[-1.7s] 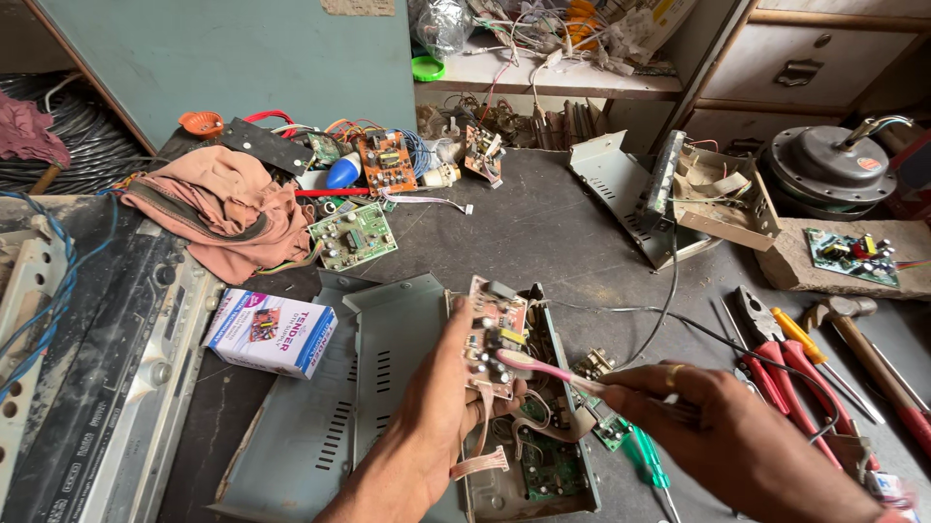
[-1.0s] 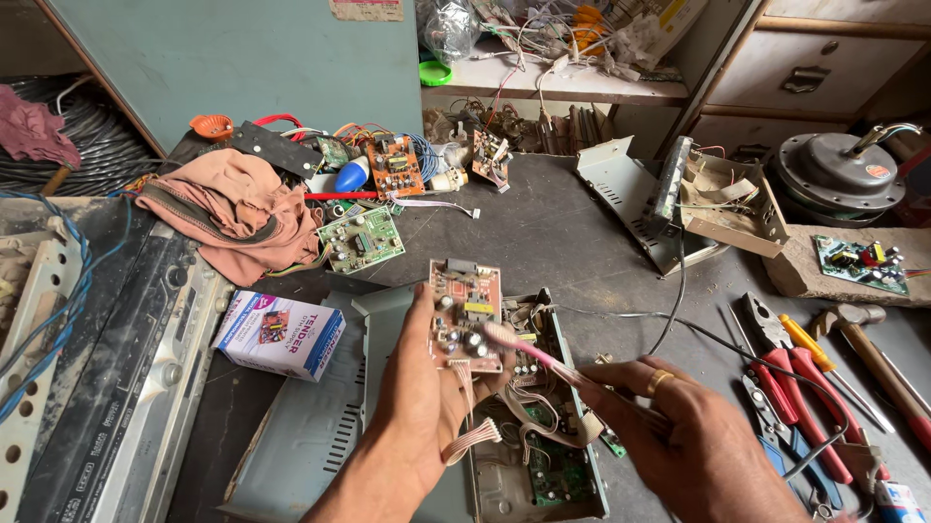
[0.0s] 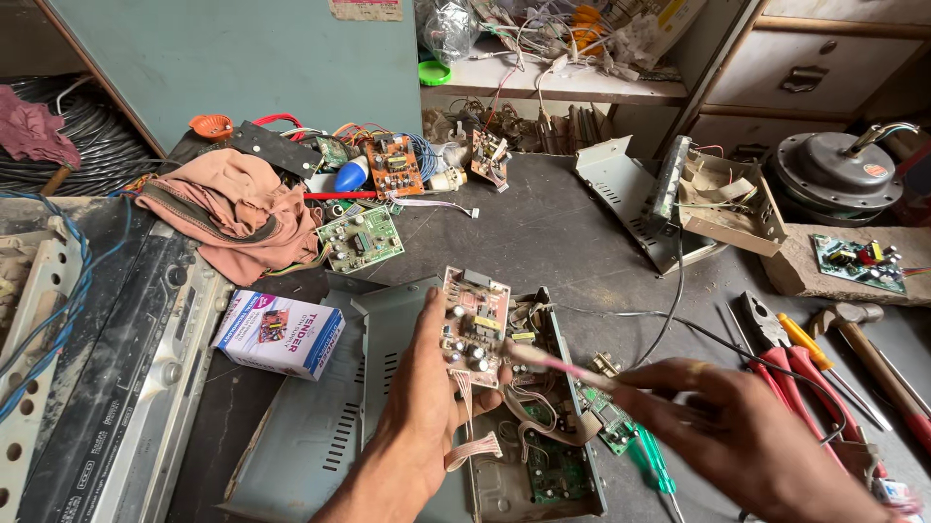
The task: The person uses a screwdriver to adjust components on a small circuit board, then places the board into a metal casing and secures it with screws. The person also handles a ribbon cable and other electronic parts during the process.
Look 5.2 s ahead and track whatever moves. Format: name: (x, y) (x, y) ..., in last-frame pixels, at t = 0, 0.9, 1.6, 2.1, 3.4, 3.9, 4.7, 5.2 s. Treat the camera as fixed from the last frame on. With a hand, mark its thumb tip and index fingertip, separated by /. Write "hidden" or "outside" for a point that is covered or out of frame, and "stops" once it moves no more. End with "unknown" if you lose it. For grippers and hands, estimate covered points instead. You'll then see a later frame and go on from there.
brown circuit board with ribbon wire: (474, 325) (481, 330) (493, 346) (496, 349) (520, 388) (523, 400) (525, 398) (530, 391)
pink toothbrush: (594, 379) (609, 365) (598, 357) (583, 364) (645, 413) stops
green-handled screwdriver: (658, 474) (658, 474) (658, 474) (658, 474) (663, 327) (632, 340) (630, 342) (602, 345)
left hand: (435, 290)/(492, 323) (440, 291)/(495, 326) (459, 302)/(519, 332) (465, 301)/(520, 340) (502, 337)/(551, 392) (513, 343)/(554, 408) (498, 344)/(540, 398) (495, 336)/(515, 386)
right hand: (629, 403)/(621, 387) (641, 400)/(628, 380) (622, 397)/(619, 389) (612, 390)/(608, 390) (692, 325)/(697, 296) (655, 334)/(654, 312) (662, 331)/(661, 311) (624, 357)/(644, 321)

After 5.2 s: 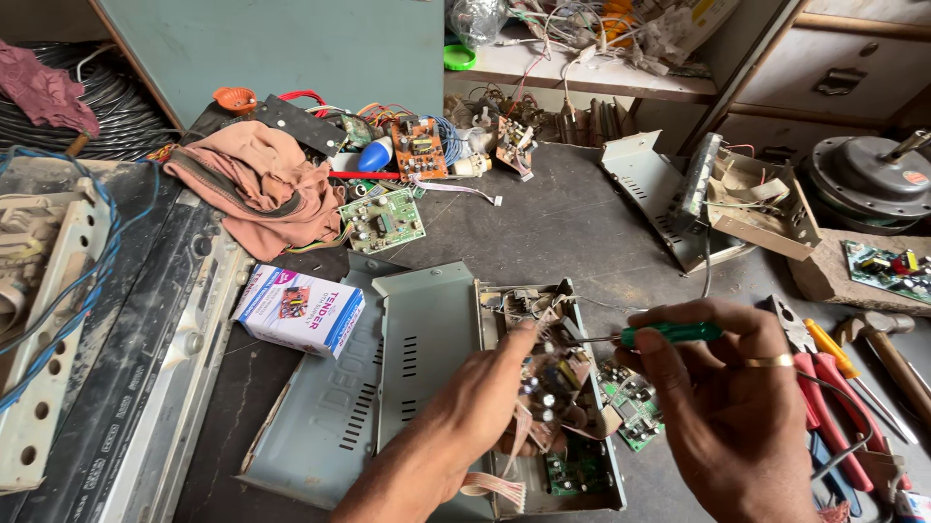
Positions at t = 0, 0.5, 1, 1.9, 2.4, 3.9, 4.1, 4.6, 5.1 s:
brown circuit board with ribbon wire: (551, 381) (556, 364) (566, 366) (533, 331) (520, 326) (519, 314) (513, 317) (509, 321) (500, 365)
pink toothbrush: (697, 407) (697, 407) (697, 407) (697, 407) (724, 355) (706, 404) (682, 348) stops
green-handled screwdriver: (640, 337) (660, 339) (642, 340) (624, 484) (618, 476) stops
green circuit board with knobs: (633, 404) (633, 404) (633, 404) (633, 404) (633, 404) (633, 404) (633, 404) (638, 389) (612, 418)
left hand: (520, 323)/(534, 376) (525, 313)/(559, 372) (530, 321)/(566, 378) (494, 297)/(555, 331) (478, 297)/(546, 321) (481, 258)/(529, 314) (458, 257)/(523, 312) (465, 262)/(507, 321) (465, 364)/(435, 301)
right hand: (656, 351)/(679, 315) (672, 346)/(693, 316) (650, 350)/(661, 317) (654, 461)/(641, 433) (732, 392)/(737, 384) (713, 422)/(726, 411) (649, 422)/(650, 392) (622, 430)/(626, 413) (639, 466)/(646, 442)

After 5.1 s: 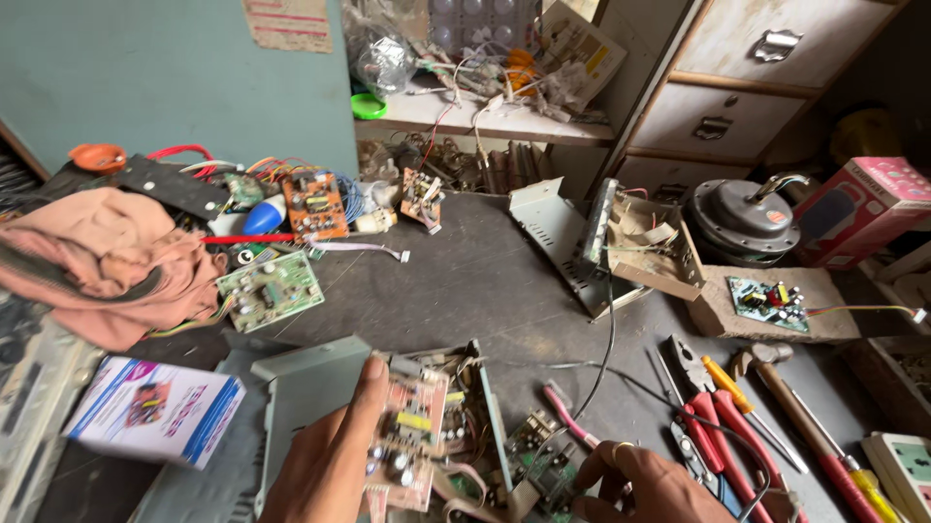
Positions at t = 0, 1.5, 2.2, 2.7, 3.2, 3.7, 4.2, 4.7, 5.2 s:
brown circuit board with ribbon wire: (406, 431) (446, 415) (426, 402) (426, 402) (426, 402) (426, 402) (426, 402) (426, 402) (423, 416)
pink toothbrush: (572, 424) (572, 424) (714, 412) (730, 402) stops
green circuit board with knobs: (547, 459) (570, 445) (568, 438) (564, 444) (571, 402) (563, 411) (566, 407) (635, 388) (603, 393)
flat beige ribbon cable: (470, 508) (470, 508) (470, 508) (526, 468) (519, 439) (519, 429) (515, 429) (519, 440) (509, 475)
left hand: (386, 421)/(356, 351) (468, 436)/(422, 366) (473, 429)/(442, 344) (530, 478)/(519, 442) (550, 448)/(522, 432) (528, 430)/(512, 434) (529, 426)/(508, 425) (528, 444)/(516, 447) (432, 423)/(382, 373)
right hand: (579, 505)/(586, 477) (588, 451)/(564, 417) (713, 386)/(710, 371) (563, 432)/(580, 389) (581, 421)/(594, 359) (558, 437)/(572, 379) (554, 427)/(570, 376) (607, 391)/(633, 369) (603, 382)/(594, 381)

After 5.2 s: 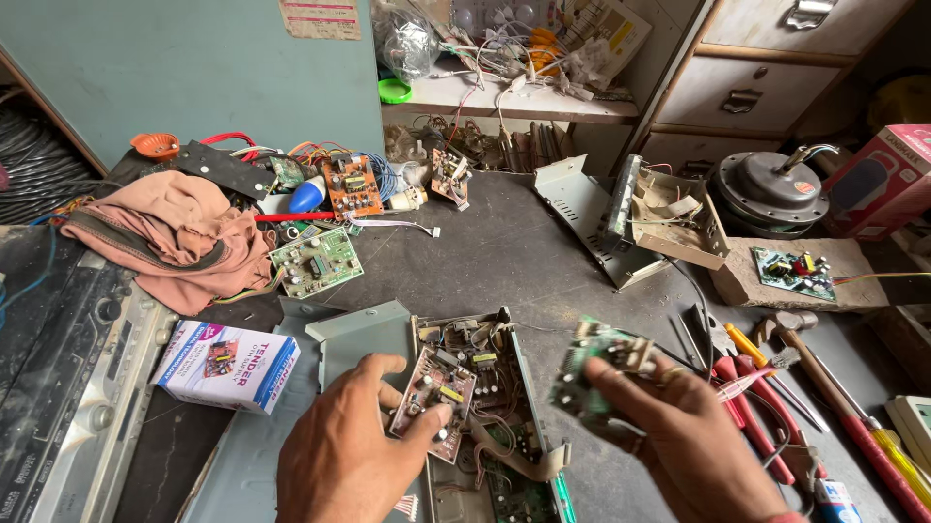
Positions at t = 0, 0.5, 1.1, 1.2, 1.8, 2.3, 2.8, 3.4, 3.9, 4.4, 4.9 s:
brown circuit board with ribbon wire: (433, 402) (480, 359) (406, 224) (398, 242) (396, 204) (371, 239) (389, 237) stops
green circuit board with knobs: (605, 378) (533, 386) (426, 227) (414, 240) (412, 200) (388, 230) (405, 281) stops
flat beige ribbon cable: (516, 461) (516, 461) (516, 461) (495, 441) (492, 443) (487, 443) (497, 456) (491, 407) (477, 439) (492, 481) (461, 405)
left hand: (442, 411)/(393, 365) (481, 398)/(480, 366) (452, 405)/(421, 355) (446, 406)/(422, 359) (476, 447)/(429, 394) (434, 469)/(438, 402) (438, 487)/(444, 391) (487, 434)/(479, 405) (480, 434)/(459, 432) (507, 470)/(468, 463) outside/(488, 452)
right hand: (605, 369)/(598, 368) (548, 382)/(530, 368) (418, 201)/(423, 206) (393, 213)/(415, 217) (411, 186)/(405, 199) (375, 233)/(402, 218) (549, 471)/(531, 410) (594, 430)/(579, 420) (570, 472)/(565, 466) (580, 465)/(582, 448) outside/(566, 441)

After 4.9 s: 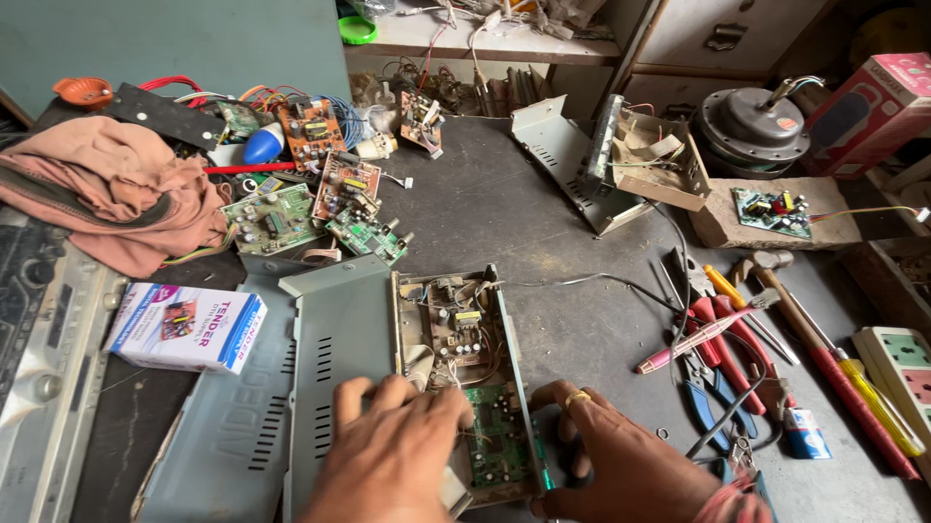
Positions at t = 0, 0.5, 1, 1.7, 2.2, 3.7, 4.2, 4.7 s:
green-handled screwdriver: (544, 468) (628, 338) (627, 321) (625, 321) (606, 331) (580, 300) stops
open metal casing with electronics: (465, 389) (466, 383) (461, 364) (455, 357) (458, 358) (448, 332) stops
left hand: (476, 496)/(461, 407) (543, 490)/(487, 374) (532, 469)/(473, 340) (498, 471)/(461, 354) (520, 471)/(466, 357) (511, 428)/(451, 337) stops
right hand: (544, 499)/(543, 393) (601, 346)/(616, 297) (608, 327)/(649, 287) (595, 335)/(641, 301) (611, 324)/(633, 309) (620, 290)/(611, 258) (622, 287)/(613, 260) (623, 294)/(614, 266)

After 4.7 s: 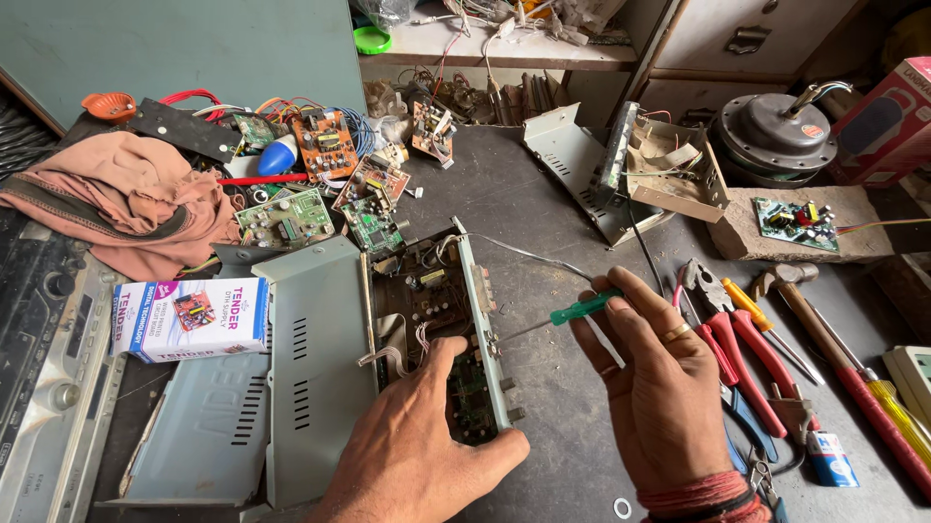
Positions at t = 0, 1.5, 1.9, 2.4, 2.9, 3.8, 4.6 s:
green-handled screwdriver: (561, 315) (548, 389) (586, 346) (574, 357) stops
open metal casing with electronics: (442, 341) (446, 365) stops
left hand: (507, 441)/(448, 344) (485, 451)/(460, 376) (470, 458)/(465, 367) (483, 460)/(467, 368) stops
right hand: (621, 306)/(615, 276) (515, 380)/(508, 372) (628, 312)/(610, 310) (617, 325)/(612, 335) (610, 324)/(606, 336) stops

